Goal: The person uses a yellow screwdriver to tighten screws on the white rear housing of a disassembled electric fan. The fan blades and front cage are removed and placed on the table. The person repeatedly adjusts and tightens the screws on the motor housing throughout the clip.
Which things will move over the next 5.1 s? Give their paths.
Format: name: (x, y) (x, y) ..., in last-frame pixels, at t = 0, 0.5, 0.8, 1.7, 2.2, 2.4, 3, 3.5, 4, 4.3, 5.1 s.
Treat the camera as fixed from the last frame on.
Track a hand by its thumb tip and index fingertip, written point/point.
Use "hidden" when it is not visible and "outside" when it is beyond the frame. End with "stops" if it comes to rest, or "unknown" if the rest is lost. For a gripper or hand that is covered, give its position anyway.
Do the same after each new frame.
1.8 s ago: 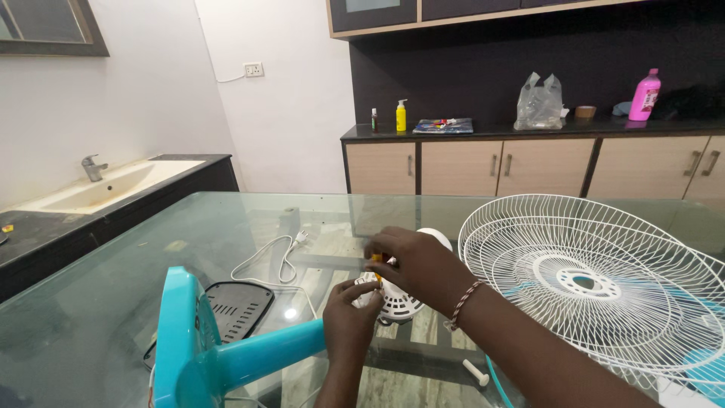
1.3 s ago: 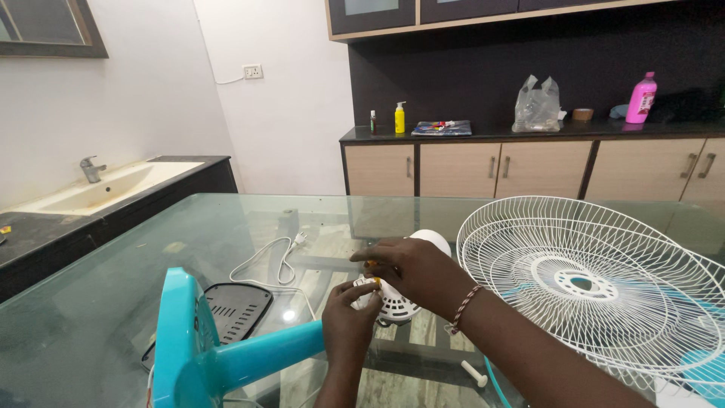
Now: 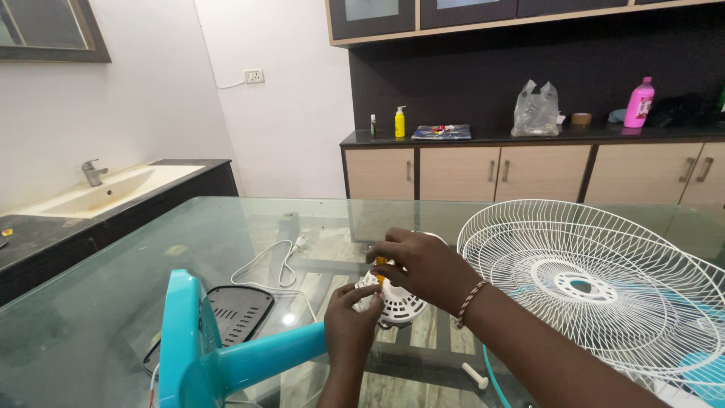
right hand: (375, 272)/(374, 262) (369, 278)/(360, 264) (375, 273)/(370, 262) (369, 277)/(362, 259) (366, 273)/(371, 261) (366, 269)/(354, 254) (366, 279)/(372, 265) (376, 273)/(367, 259) (373, 275)/(389, 263) (366, 273)/(392, 262) (372, 266)/(362, 241)

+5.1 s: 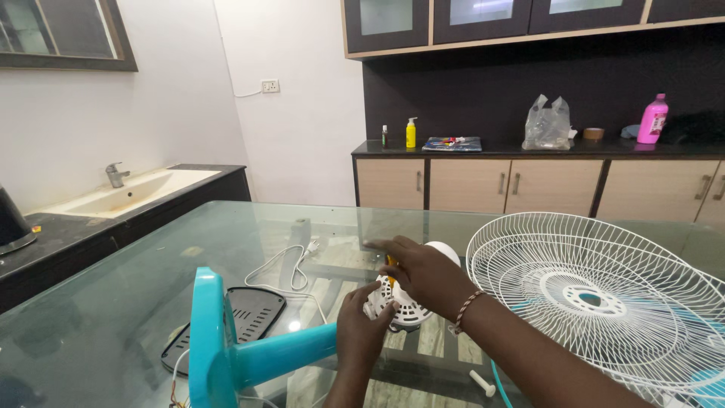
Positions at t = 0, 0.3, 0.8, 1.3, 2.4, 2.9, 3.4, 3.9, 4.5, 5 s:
yellow screwdriver: (392, 267) (394, 264) (442, 270) (486, 338) (532, 362) (524, 356) (526, 362) (531, 366) (521, 354) (452, 259)
left hand: (396, 306)/(377, 284) (396, 305)/(376, 283) (397, 338)/(385, 316) (489, 386)/(491, 376) outside outside/(536, 402) (504, 381)/(504, 373) (424, 325)/(424, 318) (389, 262)/(389, 256) (390, 274)/(395, 264)
right hand: (385, 273)/(375, 248) (380, 267)/(394, 259) (444, 262)/(450, 257) (501, 354)/(501, 335) (539, 369)/(543, 355) (538, 367)/(540, 352) (540, 370)/(543, 355) (548, 376)/(549, 363) (538, 356)/(534, 350) (467, 263)/(468, 251)

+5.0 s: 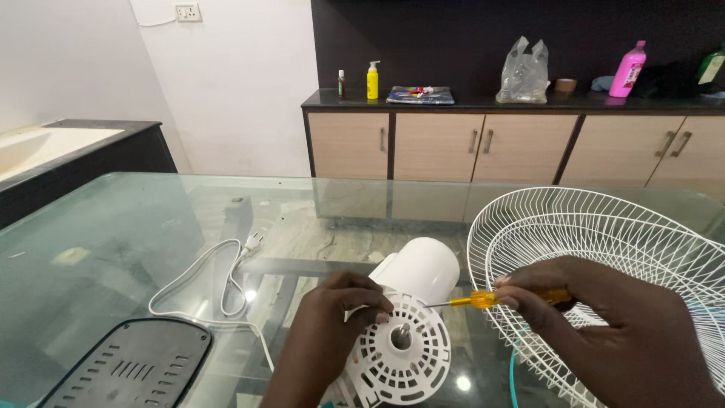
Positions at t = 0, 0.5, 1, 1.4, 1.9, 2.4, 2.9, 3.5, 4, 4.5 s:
yellow screwdriver: (489, 299) (443, 288) (416, 297) (411, 303) (408, 301) (409, 313) (411, 306) (412, 297) (392, 300) (390, 283)
right hand: (519, 309)/(516, 285) (462, 289)/(461, 271) (410, 287)/(422, 275) (406, 297)/(415, 281) (402, 297)/(409, 281) (403, 308)/(417, 294) (405, 302)/(413, 286) (410, 303)/(413, 289) (384, 305)/(392, 286) (378, 288)/(369, 262)

